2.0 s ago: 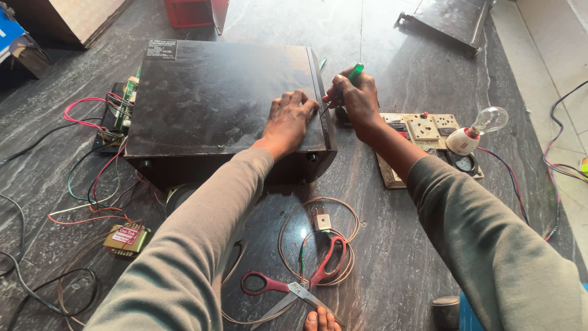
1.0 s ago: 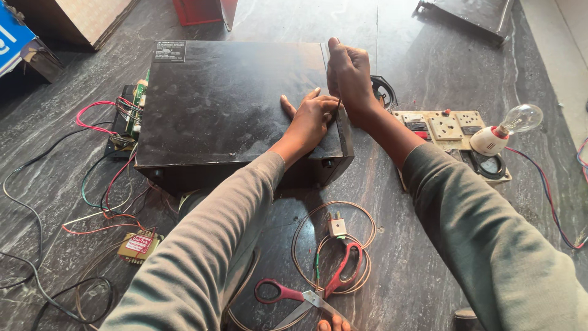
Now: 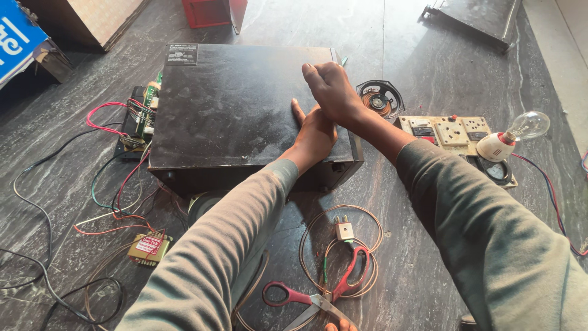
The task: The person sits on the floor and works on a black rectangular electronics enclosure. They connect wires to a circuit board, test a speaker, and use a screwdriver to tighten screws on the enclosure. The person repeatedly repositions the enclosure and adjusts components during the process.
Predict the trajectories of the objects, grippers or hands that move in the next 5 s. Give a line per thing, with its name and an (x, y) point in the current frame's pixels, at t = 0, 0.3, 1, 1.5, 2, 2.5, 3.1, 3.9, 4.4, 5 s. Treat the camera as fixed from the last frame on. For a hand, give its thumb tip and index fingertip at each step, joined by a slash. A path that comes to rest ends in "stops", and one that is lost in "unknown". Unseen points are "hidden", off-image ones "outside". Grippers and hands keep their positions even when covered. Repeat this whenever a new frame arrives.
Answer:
green-handled screwdriver: (327, 95) (329, 97) (351, 90) (354, 95) (353, 97) (355, 91) (359, 103) (318, 133) (358, 78) (366, 84)
left hand: (331, 123)/(339, 119) (332, 126)/(339, 116) (344, 112)/(350, 117) (351, 122)/(354, 115) (356, 128)/(356, 122) (342, 124)/(349, 116) (346, 141)/(347, 118) (351, 166)/(349, 141) (355, 151)/(341, 106) (353, 152)/(340, 109)
right hand: (306, 65)/(321, 94) (310, 67)/(325, 95) (345, 47)/(353, 72) (344, 55)/(352, 80) (349, 50)/(355, 77) (353, 52)/(357, 81) (367, 59)/(369, 91) (293, 111)/(305, 118) (345, 36)/(351, 40) (391, 21)/(364, 51)

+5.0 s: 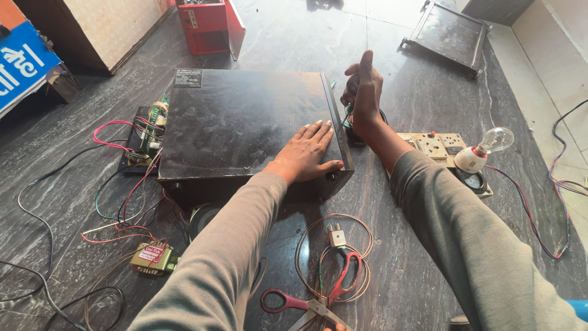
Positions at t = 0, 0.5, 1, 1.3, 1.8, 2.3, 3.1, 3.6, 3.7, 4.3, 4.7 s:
green-handled screwdriver: (353, 106) (351, 106) (343, 106) (324, 110) (333, 106) (355, 111) (354, 109) (348, 107) (348, 108) (337, 107) (316, 132)
left hand: (342, 166)/(330, 128) (343, 164)/(334, 129) (339, 157)/(333, 128) (340, 158)/(330, 131) (340, 157)/(334, 128) (339, 158)/(334, 130) (340, 157)/(335, 128) (339, 156)/(334, 127) (340, 157)/(335, 128) (341, 157)/(335, 130) (336, 159)/(332, 143)
right hand: (372, 53)/(350, 77) (368, 52)/(362, 88) (351, 56)/(344, 90) (311, 72)/(311, 98) (324, 67)/(326, 91) (373, 65)/(370, 89) (368, 61)/(365, 87) (355, 59)/(356, 85) (354, 59)/(355, 86) (328, 65)/(330, 94) (296, 108)/(306, 124)

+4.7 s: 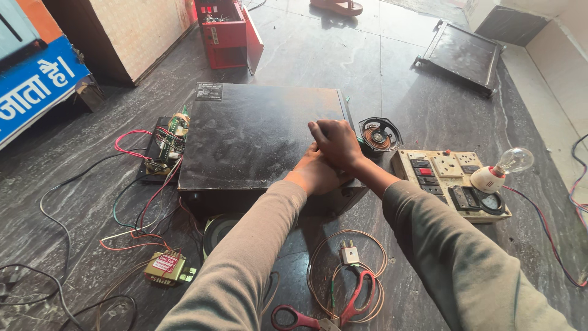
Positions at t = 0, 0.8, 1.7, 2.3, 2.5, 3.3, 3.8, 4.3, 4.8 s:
green-handled screwdriver: (331, 147) (360, 118) (360, 119) (350, 123) (346, 121) (343, 108) (336, 107) (346, 110) (353, 110)
left hand: (351, 174)/(346, 158) (355, 173)/(344, 138) (355, 172)/(344, 138) (343, 159)/(342, 143) (343, 157)/(340, 144) (336, 131)/(331, 132) (326, 133)/(320, 113) (338, 135)/(332, 113) (342, 143)/(338, 119)
right hand: (312, 123)/(321, 138) (360, 79)/(351, 100) (355, 110)/(359, 115) (348, 118)/(351, 125) (344, 119)/(347, 123) (342, 109)/(341, 106) (335, 110)/(336, 111) (344, 115)/(348, 113) (349, 113)/(353, 113)

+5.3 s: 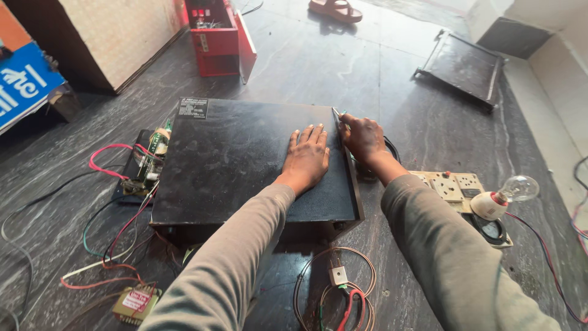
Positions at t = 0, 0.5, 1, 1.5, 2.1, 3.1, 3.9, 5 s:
green-handled screwdriver: (342, 119) (344, 119) (344, 125) (340, 124) (337, 123) (334, 122) (331, 118) (334, 133)
left hand: (327, 151)/(323, 131) (327, 154)/(324, 134) (329, 154)/(325, 134) (328, 152)/(327, 133) (321, 136)/(323, 113) (308, 119)/(307, 100) (307, 123)/(304, 105) (293, 151)/(291, 132)
right hand: (341, 124)/(340, 118) (347, 125)/(343, 118) (345, 130)/(344, 127) (339, 135)/(341, 131) (334, 134)/(335, 133) (324, 137)/(324, 134) (321, 129)/(331, 113) (343, 139)/(343, 132)

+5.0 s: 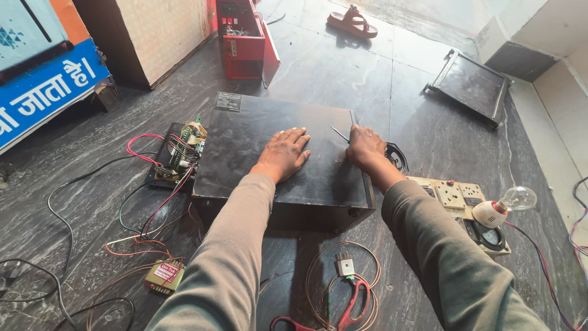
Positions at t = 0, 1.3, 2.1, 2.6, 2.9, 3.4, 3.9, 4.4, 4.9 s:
green-handled screwdriver: (346, 139) (365, 133) (374, 130) (373, 127) (374, 128) (377, 137) (387, 147) (351, 147) (338, 152)
left hand: (309, 152)/(307, 135) (331, 156)/(308, 132) (334, 140)/(327, 140) (337, 141)/(328, 143) (338, 147)/(330, 144) (336, 147)/(329, 145) (332, 146)/(327, 146) (327, 151)/(325, 140) (324, 158)/(324, 133)
right hand: (355, 145)/(355, 139) (356, 132)/(363, 130) (355, 124)/(354, 128) (368, 121)/(360, 130) (366, 121)/(361, 131) (365, 128)/(364, 137) (366, 130)/(364, 142) (333, 137)/(337, 138) (329, 148)/(329, 149)

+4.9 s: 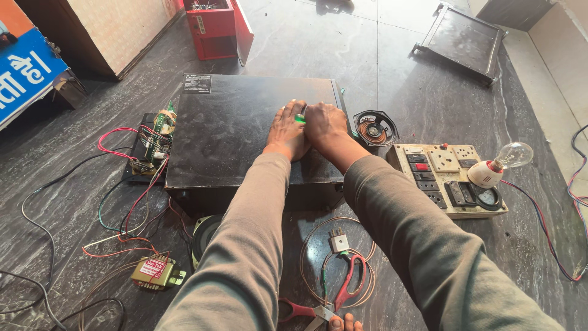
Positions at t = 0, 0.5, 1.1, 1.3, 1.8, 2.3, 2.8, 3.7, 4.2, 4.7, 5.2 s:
black rectangular speaker enclosure: (259, 138) (259, 138) (259, 138) (259, 138) (270, 142) (268, 142) (282, 126) (265, 114) (251, 110) (263, 121) (309, 120)
green-handled screwdriver: (311, 120) (328, 118) (380, 182) (393, 200) stops
left hand: (311, 133)/(308, 106) (301, 115)/(304, 112) (308, 108)/(301, 115) (285, 81)/(275, 94) (185, 76)/(176, 100) (169, 67)/(173, 106) (163, 41)/(188, 88) (123, 74)/(154, 106) (99, 67)/(122, 73) (129, 80)/(144, 103) (235, 45)/(246, 57)
right hand: (315, 122)/(316, 123) (323, 119)/(333, 123) (386, 182)/(387, 186) (371, 165)/(377, 166) (341, 141)/(333, 154) (346, 129)/(336, 130) (385, 109)/(359, 113) (379, 82)/(349, 83) (367, 74)/(339, 80) (373, 81)/(352, 95) (375, 110)/(365, 115)

